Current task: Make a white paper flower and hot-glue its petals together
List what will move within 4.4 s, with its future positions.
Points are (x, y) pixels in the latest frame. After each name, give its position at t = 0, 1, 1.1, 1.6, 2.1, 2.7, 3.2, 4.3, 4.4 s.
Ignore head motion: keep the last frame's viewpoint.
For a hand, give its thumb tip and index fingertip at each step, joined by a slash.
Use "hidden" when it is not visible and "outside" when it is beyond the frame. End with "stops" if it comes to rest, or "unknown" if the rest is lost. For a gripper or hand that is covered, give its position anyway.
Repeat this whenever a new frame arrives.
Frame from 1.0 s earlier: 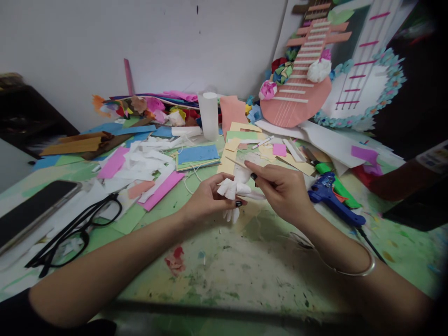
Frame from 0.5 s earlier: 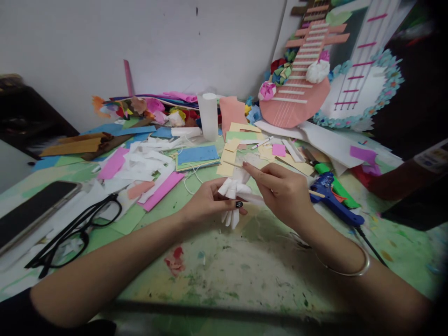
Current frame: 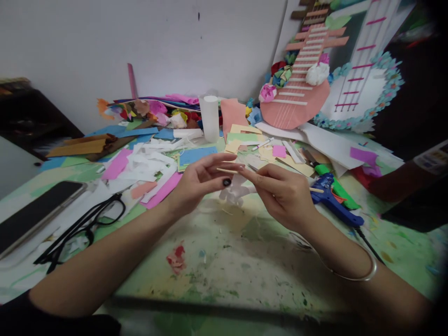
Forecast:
white paper petal strip: (235, 188) (237, 206) (236, 208) (240, 204) (242, 204) (242, 204) (242, 206) (239, 179) (238, 177)
thin wooden stick: (265, 179) (265, 180) (264, 180) (270, 179) (279, 181) (285, 183) (280, 187) (272, 136) (273, 135)
left hand: (227, 178)/(236, 159) (242, 188)/(243, 161) (243, 189)/(244, 162) (247, 179)/(244, 167) (248, 185)/(245, 173) (245, 188)/(256, 185) (241, 195)/(253, 190) (230, 167)/(230, 159) (231, 167)/(231, 160)
right hand: (259, 181)/(239, 169) (270, 183)/(247, 168) (271, 185)/(243, 172) (270, 185)/(240, 177) (259, 182)/(248, 180) (257, 186)/(250, 185) (251, 187)/(253, 189) (241, 188)/(239, 175) (241, 188)/(234, 181)

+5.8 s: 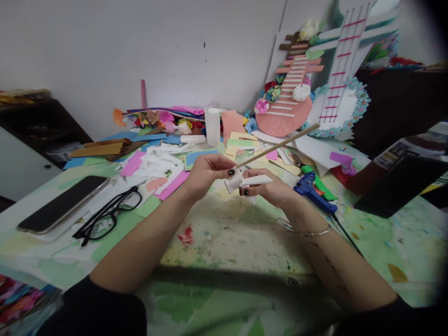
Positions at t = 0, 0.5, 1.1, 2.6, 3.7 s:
white paper petal strip: (242, 181) (242, 186) (241, 190) (239, 194) (237, 192)
thin wooden stick: (274, 147) (270, 148) (277, 161) (276, 164) (270, 163)
left hand: (238, 173)/(235, 167) (234, 183)/(233, 173) (237, 191)/(236, 177) (240, 179)/(238, 173) (238, 181)/(232, 175)
right hand: (242, 194)/(245, 188) (244, 200)/(244, 192) (249, 196)/(238, 188) (250, 172)/(245, 174) (245, 174)/(243, 178)

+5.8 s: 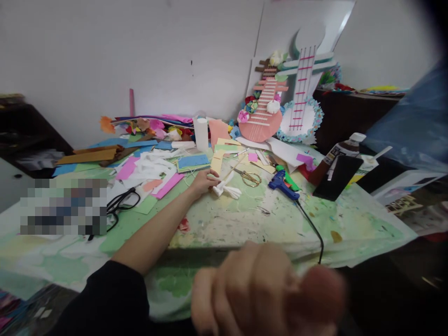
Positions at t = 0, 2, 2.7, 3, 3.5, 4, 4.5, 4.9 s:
thin wooden stick: (233, 170) (232, 166) (233, 167) (231, 167) (229, 162) (228, 166) (237, 171) (240, 172)
left hand: (221, 183)/(217, 177) (221, 183)/(216, 177) (223, 182)/(217, 177) (222, 182)/(217, 177) (217, 185)/(212, 177) (219, 186)/(208, 178) (224, 190)/(210, 180) (228, 189)/(219, 180)
right hand: (298, 297)/outside (405, 182)/(421, 184) unknown

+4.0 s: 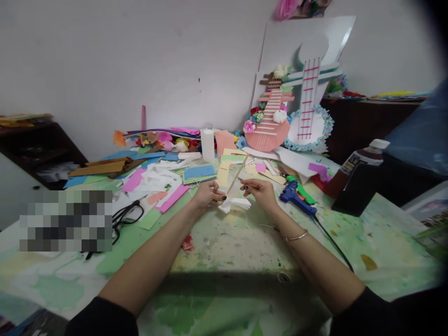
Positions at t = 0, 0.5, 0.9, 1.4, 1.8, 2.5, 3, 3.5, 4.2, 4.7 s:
thin wooden stick: (236, 178) (245, 184) (249, 185) (265, 205) (256, 191) (272, 177) (259, 184) (261, 185) (242, 195) (240, 194)
left hand: (226, 200)/(215, 191) (231, 204)/(217, 192) (236, 203)/(226, 192) (233, 185)/(225, 188) (238, 201)/(236, 192) (233, 197)/(231, 192) stops
right hand: (245, 185)/(240, 184) (245, 183)/(240, 183) (258, 173)/(253, 177) (253, 181)/(255, 188) (247, 187)/(247, 189) (295, 162)/(268, 177) (275, 183)/(254, 161) (252, 188)/(254, 182) (242, 194)/(237, 188) (242, 195)/(237, 190)

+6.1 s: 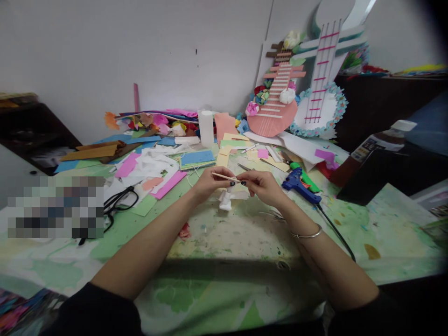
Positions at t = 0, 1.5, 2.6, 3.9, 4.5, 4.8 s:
left hand: (236, 184)/(234, 179) (234, 180)/(230, 180) (237, 186)/(234, 186) (235, 184)/(234, 186) (234, 185)/(233, 191) (234, 185)/(233, 191)
right hand: (244, 182)/(235, 181) (241, 181)/(232, 180) (240, 183)/(235, 185) (238, 185)/(239, 186) stops

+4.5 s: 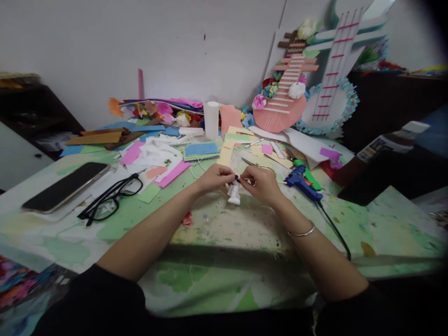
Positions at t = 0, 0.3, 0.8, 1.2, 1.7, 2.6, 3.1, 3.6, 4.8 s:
white paper petal strip: (234, 191) (235, 191) (237, 191) (234, 191) (238, 190) (236, 188) (236, 188) (238, 189) (239, 177)
left hand: (237, 178)/(236, 184) (237, 178)/(236, 184) (239, 180)/(236, 183) (239, 181)/(236, 182) (239, 182)/(237, 184) (237, 181)/(235, 182) (240, 181)/(235, 183) (242, 183)/(237, 183) (241, 182)/(239, 167)

